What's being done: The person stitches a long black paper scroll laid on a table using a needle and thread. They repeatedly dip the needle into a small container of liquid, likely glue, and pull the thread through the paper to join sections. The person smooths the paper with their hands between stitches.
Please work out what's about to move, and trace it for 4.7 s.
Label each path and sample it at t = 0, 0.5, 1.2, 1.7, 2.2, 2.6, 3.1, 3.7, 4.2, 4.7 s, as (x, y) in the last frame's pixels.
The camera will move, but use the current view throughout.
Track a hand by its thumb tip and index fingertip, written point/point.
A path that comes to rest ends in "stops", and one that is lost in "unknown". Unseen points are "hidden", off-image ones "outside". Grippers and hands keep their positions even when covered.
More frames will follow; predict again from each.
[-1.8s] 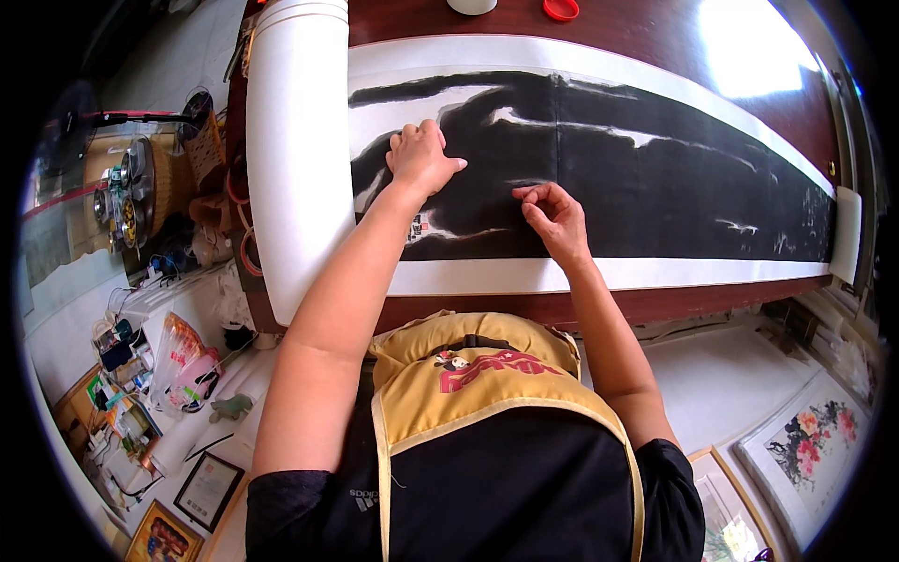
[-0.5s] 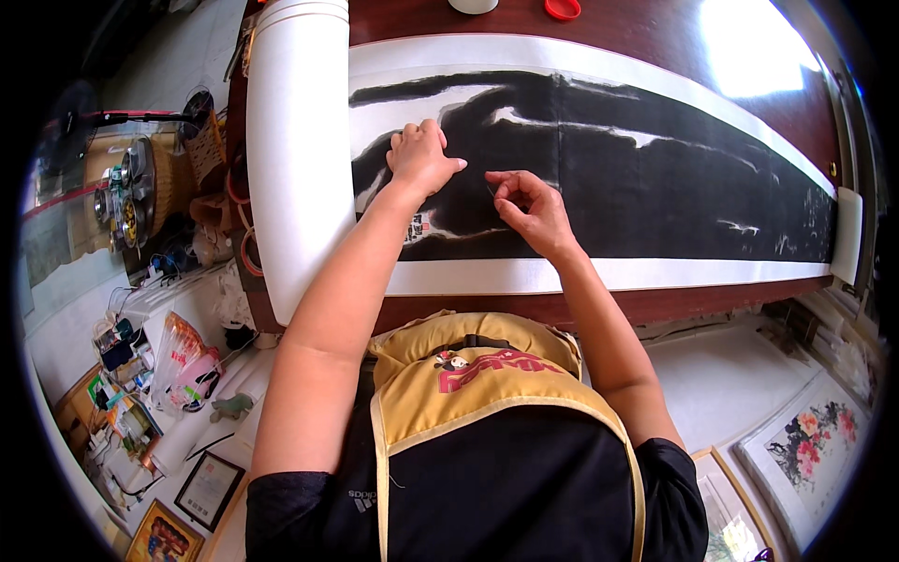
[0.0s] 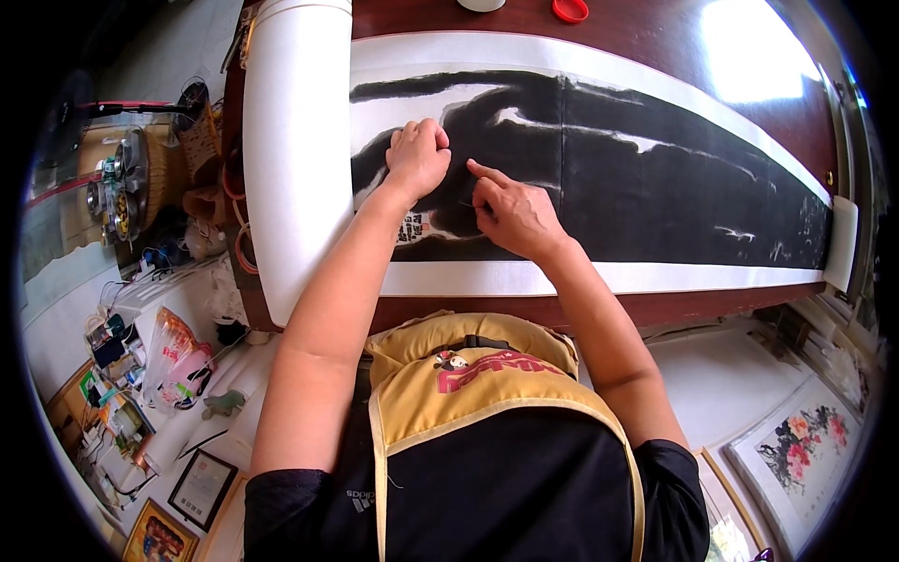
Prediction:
thin metal needle: (487, 212) (526, 211) (532, 237) hidden hidden hidden hidden hidden hidden hidden
left hand: (445, 153)/(438, 144) (434, 179)/(451, 162) (469, 189)/(476, 175) (425, 117)/(418, 94) (501, 110)/(496, 81) (419, 90)/(407, 76) (463, 187)/(474, 155) (436, 179)/(427, 138) (444, 201)/(419, 157) (432, 273)/(420, 231)
right hand: (485, 209)/(487, 201) (532, 221)/(536, 220) (538, 244)/(541, 245) (551, 242)/(553, 243) (559, 235)/(561, 236) (569, 241)/(572, 243) (544, 219)/(549, 219) (539, 206)/(544, 206) (526, 201)/(530, 199) (495, 197)/(486, 173)

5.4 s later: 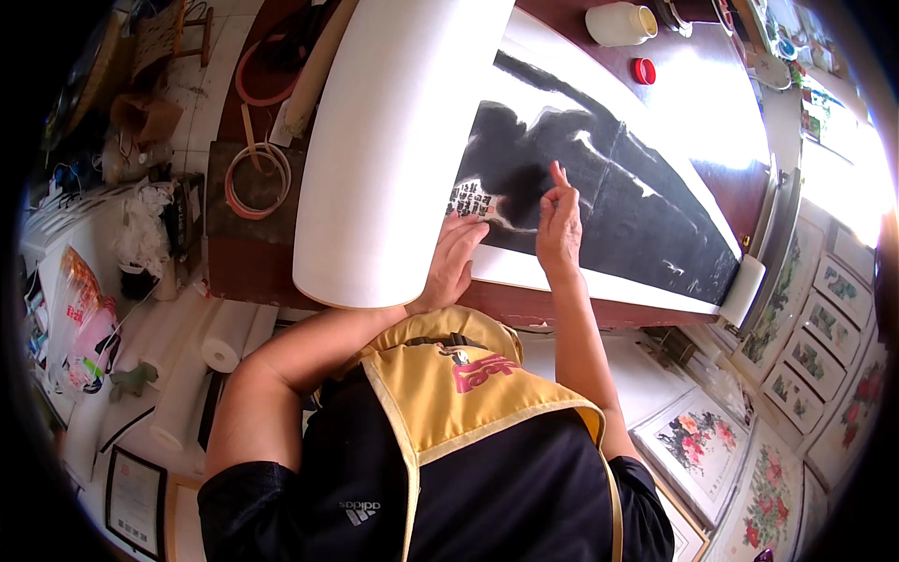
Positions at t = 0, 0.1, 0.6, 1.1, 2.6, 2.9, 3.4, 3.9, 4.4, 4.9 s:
left hand: (462, 260)/(486, 226) (463, 261)/(486, 227) (462, 260)/(485, 228) (468, 256)/(491, 222) (510, 221)/(528, 188) unknown
right hand: (549, 201)/(551, 187) (541, 198)/(546, 171) (578, 191)/(579, 192) (553, 184)/(553, 184) (549, 183)/(547, 182) (548, 184)/(546, 182) (546, 183)/(546, 183) (548, 180)/(547, 181) stops

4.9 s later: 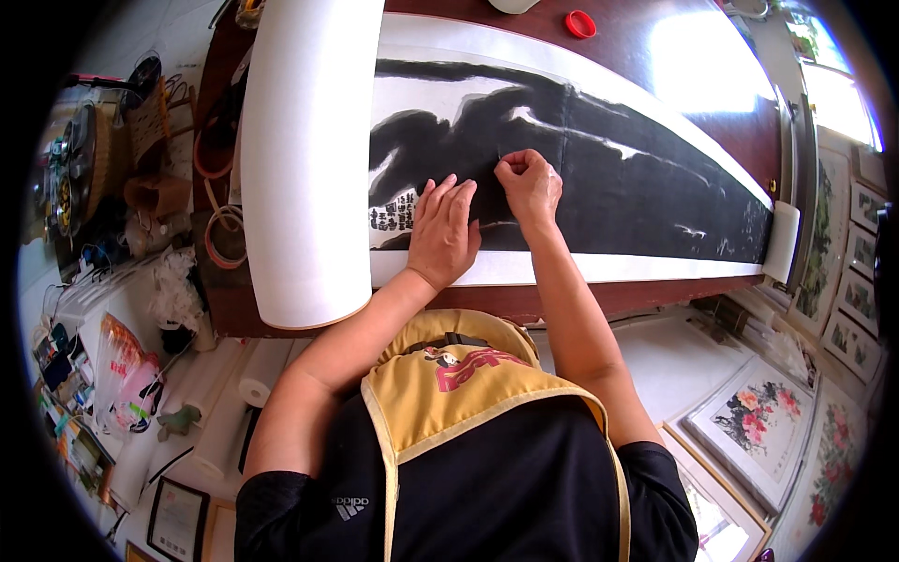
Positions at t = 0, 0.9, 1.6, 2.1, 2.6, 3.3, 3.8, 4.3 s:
thin metal needle: (499, 155) hidden hidden hidden hidden outside (625, 6) (676, 84)
right hand: (503, 165)/(508, 165) outside outside outside outside outside (646, 19)/(636, 24) (684, 89)/(682, 91)

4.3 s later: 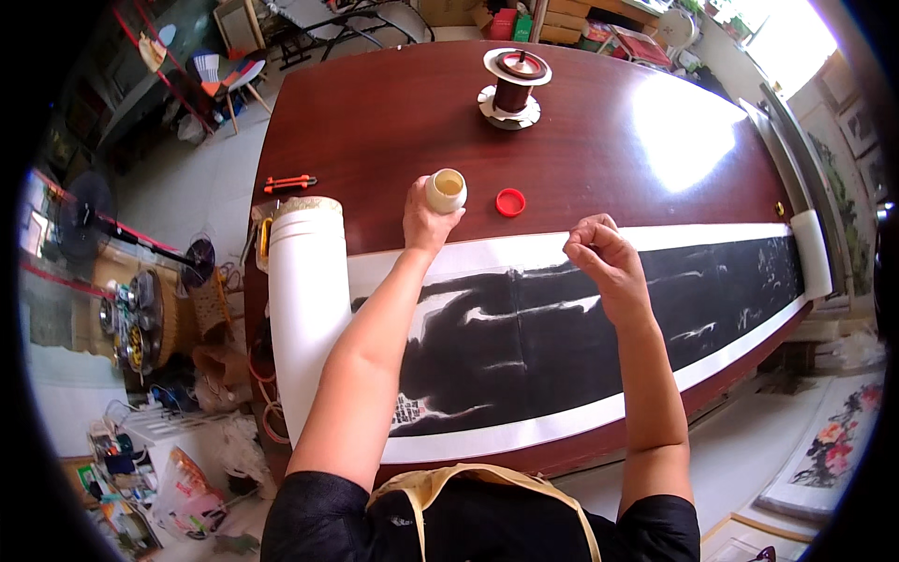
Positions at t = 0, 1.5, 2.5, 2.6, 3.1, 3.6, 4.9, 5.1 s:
small white glue jar: (445, 192) (457, 233) (428, 195) (428, 210) stops
thin metal needle: (558, 249) (514, 262) (522, 287) (510, 322) (486, 355) (468, 375) (469, 357) (469, 356)
left hand: (460, 210)/(430, 177) (447, 247)/(438, 177) (444, 214)/(408, 187) (438, 223)/(396, 196) (459, 365)/(461, 359) (465, 387)/(464, 382) (430, 325)/(423, 327) (431, 326)/(424, 327)
right hand: (566, 249)/(567, 250) (546, 274)/(544, 265) (538, 298)/(529, 295) (523, 329)/(518, 323) (491, 367)/(492, 363) (478, 388)/(476, 387) (473, 370)/(477, 371) (473, 370)/(477, 370)

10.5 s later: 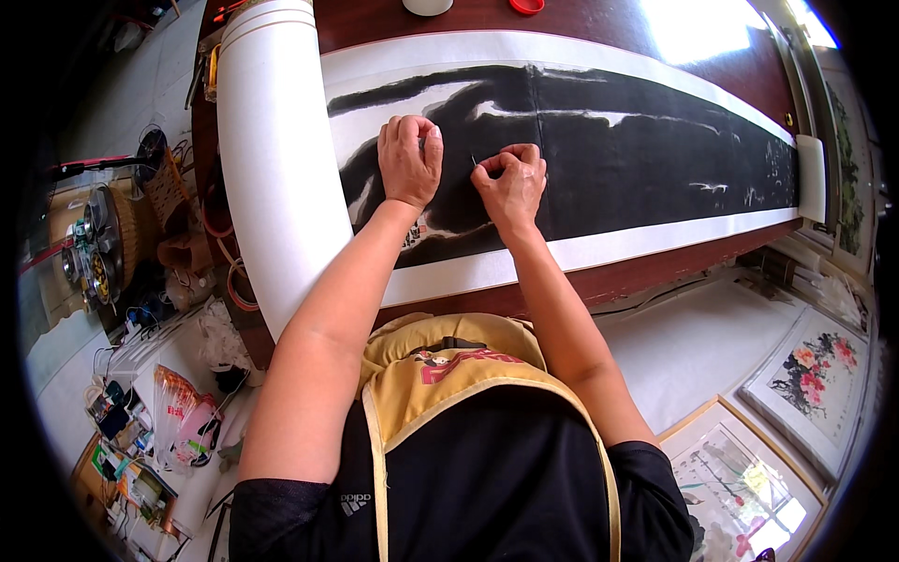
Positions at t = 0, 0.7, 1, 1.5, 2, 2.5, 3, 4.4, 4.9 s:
thin metal needle: (475, 160) (473, 157) (481, 169) (479, 166) (473, 163) (472, 159) (472, 158) (506, 157) (510, 159)
right hand: (483, 171)/(484, 173) (480, 167)/(484, 170) (492, 179)/(496, 181) (491, 176)/(495, 177) (484, 173)/(489, 176) (480, 167)/(483, 170) (479, 168)/(485, 171) (510, 167)/(511, 172) (513, 167)/(512, 173)

